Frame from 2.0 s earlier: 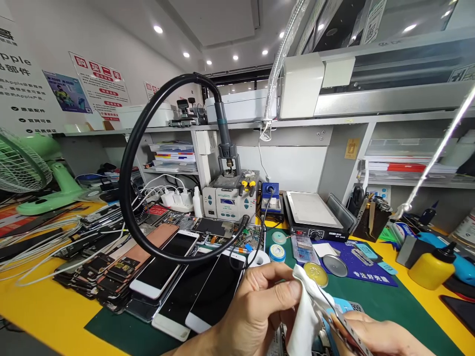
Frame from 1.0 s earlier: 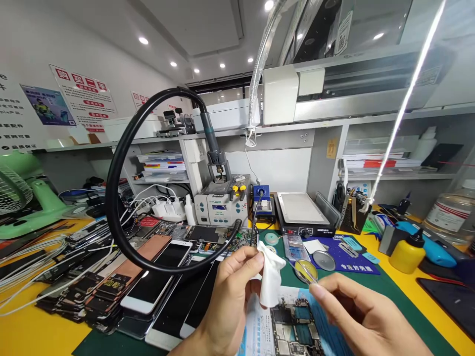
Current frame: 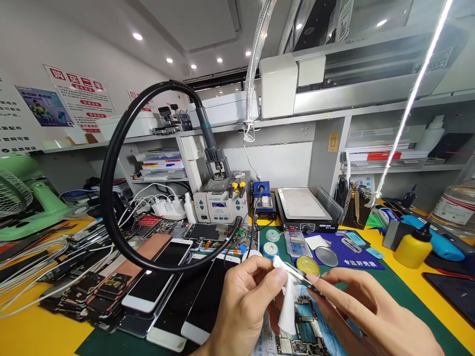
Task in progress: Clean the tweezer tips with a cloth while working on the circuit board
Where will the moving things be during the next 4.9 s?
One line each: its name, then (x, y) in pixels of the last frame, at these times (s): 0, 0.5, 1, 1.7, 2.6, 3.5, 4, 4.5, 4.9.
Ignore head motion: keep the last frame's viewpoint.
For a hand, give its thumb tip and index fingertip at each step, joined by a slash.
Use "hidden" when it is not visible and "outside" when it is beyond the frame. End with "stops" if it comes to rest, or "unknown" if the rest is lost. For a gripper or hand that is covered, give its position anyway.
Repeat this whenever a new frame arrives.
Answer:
white cleaning cloth: (286, 299) (280, 301) (296, 314) (308, 324) (298, 319) (303, 321) (305, 318) stops
metal tweezers: (304, 280) (303, 291) (341, 274) (347, 277) (339, 279) (334, 280) (331, 276) (337, 279) (335, 278)
left hand: (285, 267)/(286, 284) (282, 268)/(278, 292) (287, 278)/(290, 292) (311, 307)/(309, 310) (298, 286)/(298, 300) (309, 289)/(302, 316) (306, 294)/(304, 312) (316, 317)/(309, 316) (315, 303)/(307, 318)
right hand: (318, 302)/(309, 286) (306, 311)/(316, 330) (323, 291)/(311, 293) (321, 288)/(340, 308) (316, 302)/(336, 322) (321, 290)/(339, 324) (314, 287)/(346, 324) (319, 290)/(336, 316) (322, 290)/(341, 320)

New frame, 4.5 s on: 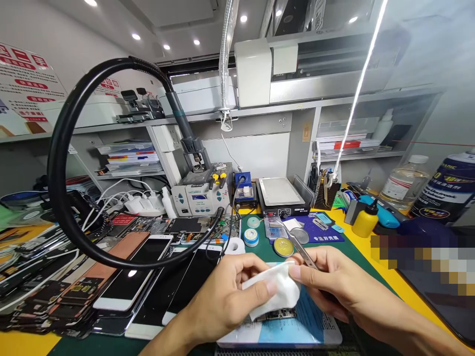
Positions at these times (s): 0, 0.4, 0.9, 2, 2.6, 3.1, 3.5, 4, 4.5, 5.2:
white cleaning cloth: (276, 289) (277, 286) (290, 297) (261, 273) (261, 274) (261, 270) (237, 250) (238, 325) (238, 313) (252, 213)
metal tweezers: (302, 252) (300, 252) (302, 256) (291, 264) (287, 270) (286, 271) (296, 233) (295, 234) (297, 232) (307, 221)
left hand: (282, 286)/(279, 287) (282, 275)/(277, 289) (292, 292)/(282, 287) (262, 254)/(262, 271) (263, 267)/(269, 269) (257, 264)/(266, 272) (230, 249)/(239, 241) (231, 327)/(230, 320) outside/(246, 341) (256, 221)/(250, 216)
right hand: (287, 263)/(300, 283) (288, 263)/(304, 285) (289, 270)/(302, 289) (286, 270)/(302, 293) (291, 278)/(286, 278) (288, 278)/(286, 283) (296, 243)/(300, 263) (299, 245)/(303, 268) (299, 244)/(299, 264) (304, 224)/(305, 245)

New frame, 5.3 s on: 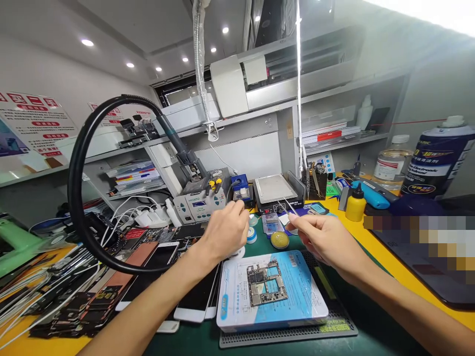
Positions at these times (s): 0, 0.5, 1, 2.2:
metal tweezers: (292, 211) (290, 212) (296, 207) (221, 263)
left hand: (252, 225)/(246, 221) (252, 229)/(247, 222) (255, 217)/(251, 213) (236, 232)/(240, 248)
right hand: (287, 216)/(290, 234) (286, 215)/(288, 231) (291, 209)/(292, 225) (317, 213)/(319, 207)

